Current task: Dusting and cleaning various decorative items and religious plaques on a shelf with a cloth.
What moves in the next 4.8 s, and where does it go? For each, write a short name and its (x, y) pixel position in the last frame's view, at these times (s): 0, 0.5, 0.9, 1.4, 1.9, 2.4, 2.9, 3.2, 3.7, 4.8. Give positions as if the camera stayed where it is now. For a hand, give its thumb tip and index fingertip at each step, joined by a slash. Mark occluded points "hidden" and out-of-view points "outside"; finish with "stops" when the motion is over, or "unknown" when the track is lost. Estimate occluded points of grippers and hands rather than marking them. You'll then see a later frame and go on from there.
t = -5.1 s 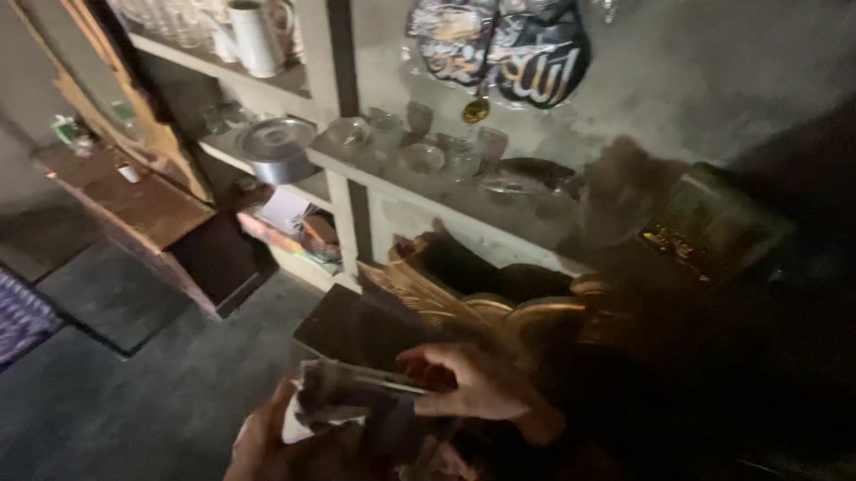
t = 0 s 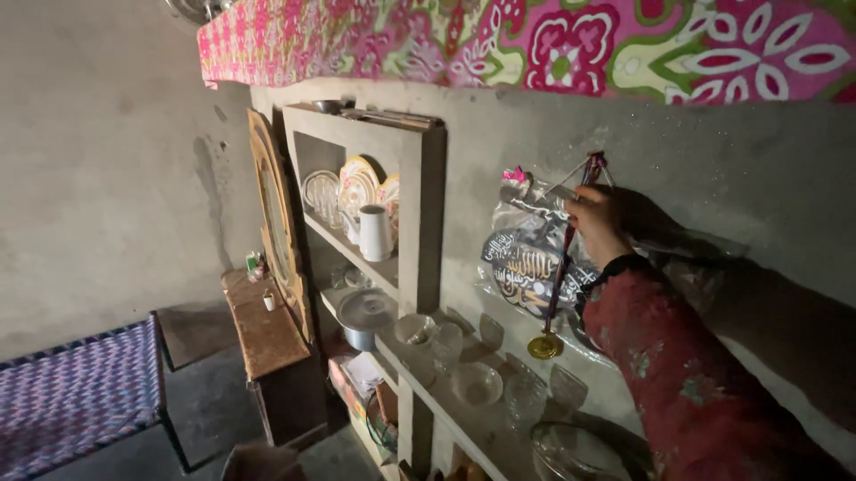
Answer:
gold medal with ribbon: (547, 341) (539, 318) (479, 335) outside outside outside outside outside outside outside
right hand: (568, 202)/(573, 187) (566, 163)/(562, 156) (534, 163)/(511, 152) (521, 260)/(489, 247) outside/(373, 464) (467, 454)/(417, 448) outside outside (442, 472)/outside outside

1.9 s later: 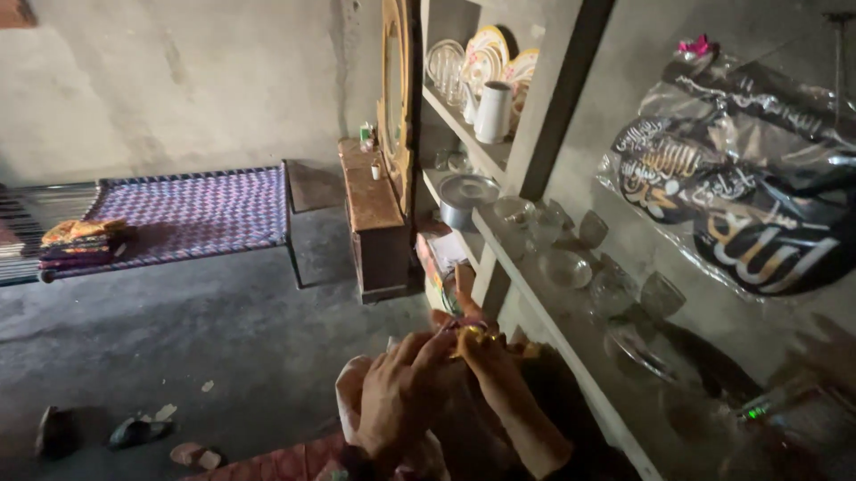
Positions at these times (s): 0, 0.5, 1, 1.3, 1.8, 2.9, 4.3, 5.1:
pale pink dusting cloth: (401, 428) (427, 401) (421, 402) (424, 408) (425, 422) (430, 448) (392, 431) (427, 472)
gold medal with ribbon: (475, 338) (515, 338) (496, 335) (484, 334) (464, 331) (447, 346) (466, 376) (460, 368)
left hand: (441, 376)/(441, 329) (411, 390)/(411, 333) (444, 371)/(452, 333) (465, 403)/(471, 358) (455, 402)/(474, 368) (454, 402)/(453, 367) (446, 387)/(455, 353) (436, 382)/(445, 363)
right hand: (474, 334)/(460, 300) (548, 318)/(502, 299) (495, 327)/(446, 322) (508, 324)/(439, 316) (525, 321)/(447, 307) (466, 336)/(443, 351) (487, 336)/(447, 315) (477, 347)/(475, 309)

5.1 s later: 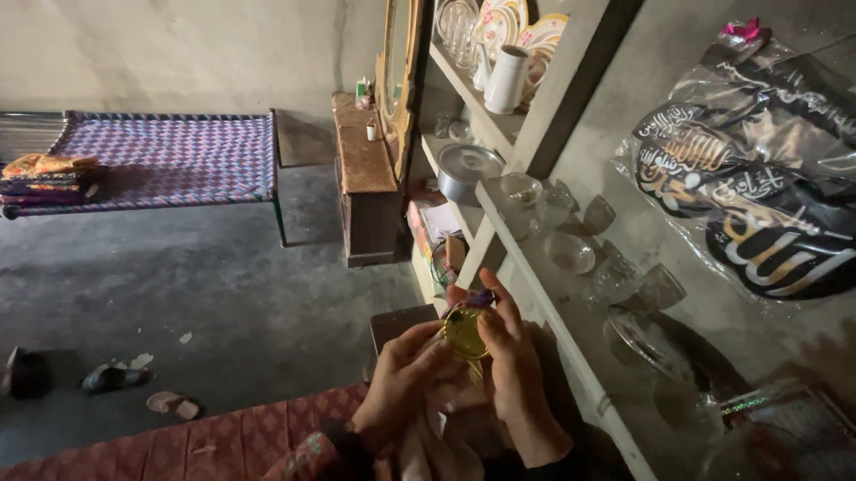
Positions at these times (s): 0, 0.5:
pale pink dusting cloth: (428, 428) (384, 398)
gold medal with ribbon: (467, 331) (450, 303)
left hand: (441, 344)/(450, 326) (435, 343)/(438, 308)

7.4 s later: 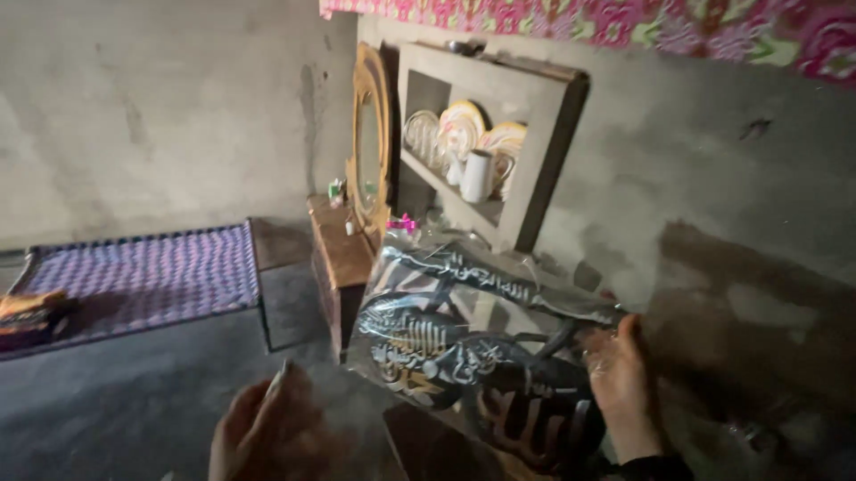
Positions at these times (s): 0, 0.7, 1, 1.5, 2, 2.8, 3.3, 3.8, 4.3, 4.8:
pale pink dusting cloth: (292, 428) (177, 404) (153, 433) (161, 476) (186, 480) outside (135, 444) (68, 460) outside outside
black calligraphy plaque in plastic wrap: (481, 347) (257, 454) outside outside outside outside outside (247, 469) (232, 472) (213, 478)
left hand: (276, 435)/(284, 420) (165, 367)/(127, 349) (180, 400)/(141, 361) (237, 471)/(236, 409) outside/(268, 439) outside/(249, 430) (204, 438)/(190, 388) (106, 411)/(51, 377) (71, 424)/(94, 398) (49, 413)/(65, 379)
right hand: (631, 313)/(604, 297) (401, 386)/(373, 363) (318, 413)/(302, 381) (301, 425)/(281, 407) (344, 438)/(322, 421) (348, 436)/(335, 423) (373, 437)/(368, 411) (410, 432)/(380, 404) (416, 409)/(409, 380) (386, 446)/(403, 410)

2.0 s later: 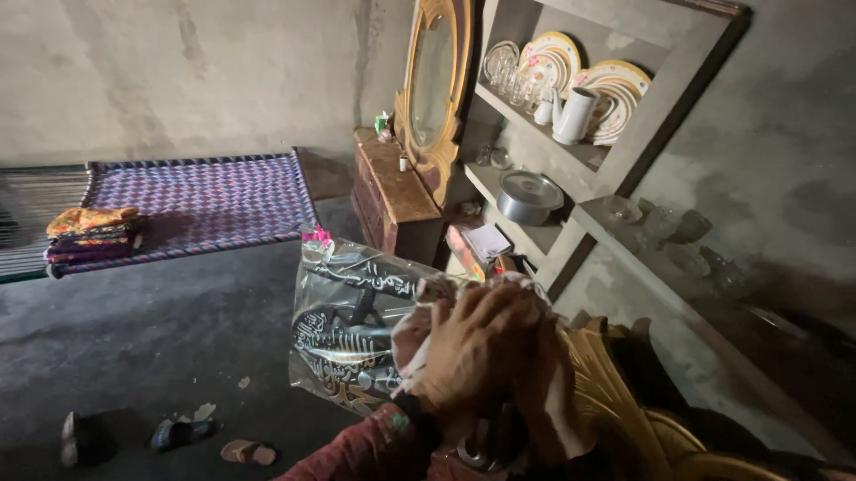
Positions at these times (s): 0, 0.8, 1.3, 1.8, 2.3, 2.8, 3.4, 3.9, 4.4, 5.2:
pale pink dusting cloth: (448, 327) (450, 330) (398, 297) (312, 310) (329, 332) (324, 327) (328, 313) (374, 333) (326, 302) (346, 310)
black calligraphy plaque in plastic wrap: (408, 341) (423, 343) (453, 349) (457, 334) (464, 331) (461, 330) (457, 355) (440, 378) (440, 368) (448, 365)
left hand: (507, 342)/(521, 302) (522, 346)/(523, 290) (450, 299)/(445, 256) (335, 275)/(292, 241) (324, 279)/(332, 262) (340, 262)/(342, 237) (332, 255)/(326, 235) (437, 324)/(454, 289) (379, 284)/(392, 252) (397, 279)/(405, 236)
right hand: (557, 314)/(522, 302) (567, 311)/(536, 304) (601, 312)/(573, 296) (630, 312)/(582, 291) (635, 294)/(611, 273) (603, 322)/(600, 299) (510, 337)/(495, 309) (477, 340)/(476, 312) (505, 350)/(488, 313) (487, 348)/(479, 320)

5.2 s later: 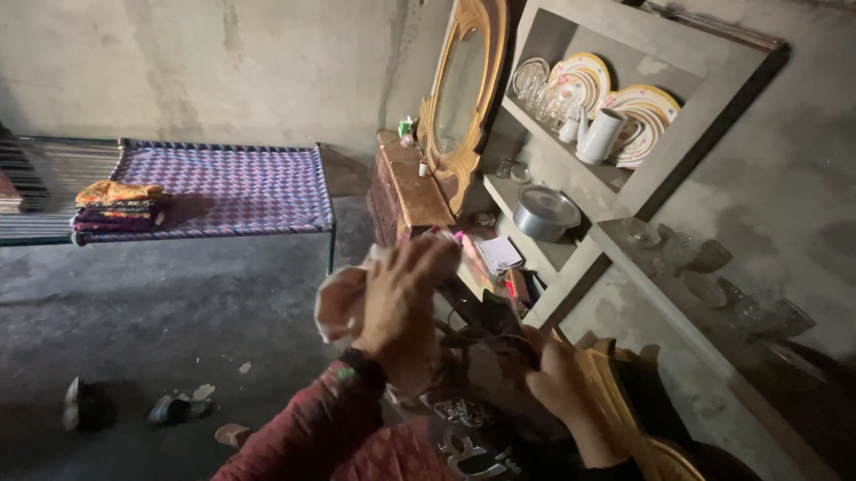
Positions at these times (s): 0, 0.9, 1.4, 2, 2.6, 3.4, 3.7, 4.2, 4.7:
pale pink dusting cloth: (381, 307) (366, 283) (435, 343) (404, 360) (370, 241) (411, 331) (401, 350) (418, 372) (430, 327)
black calligraphy plaque in plastic wrap: (468, 374) (452, 353) (460, 300) (481, 301) (451, 331) (501, 302) (500, 301) (508, 299) (475, 292)
left hand: (434, 283)/(448, 241) (423, 273)/(431, 226) (497, 357)/(521, 323) (443, 432)/(491, 391) (424, 232)/(446, 187) (438, 304)/(448, 264) (432, 343)/(443, 303) (454, 425)/(491, 398) (486, 370)/(520, 349)
right hand: (510, 363)/(504, 333) (516, 334)/(509, 323) (546, 297)/(536, 296) (579, 302)/(556, 306) (549, 315)/(524, 335) (601, 317)/(577, 316) (604, 313)/(579, 313) (599, 311)/(572, 312) (567, 323)/(554, 315)

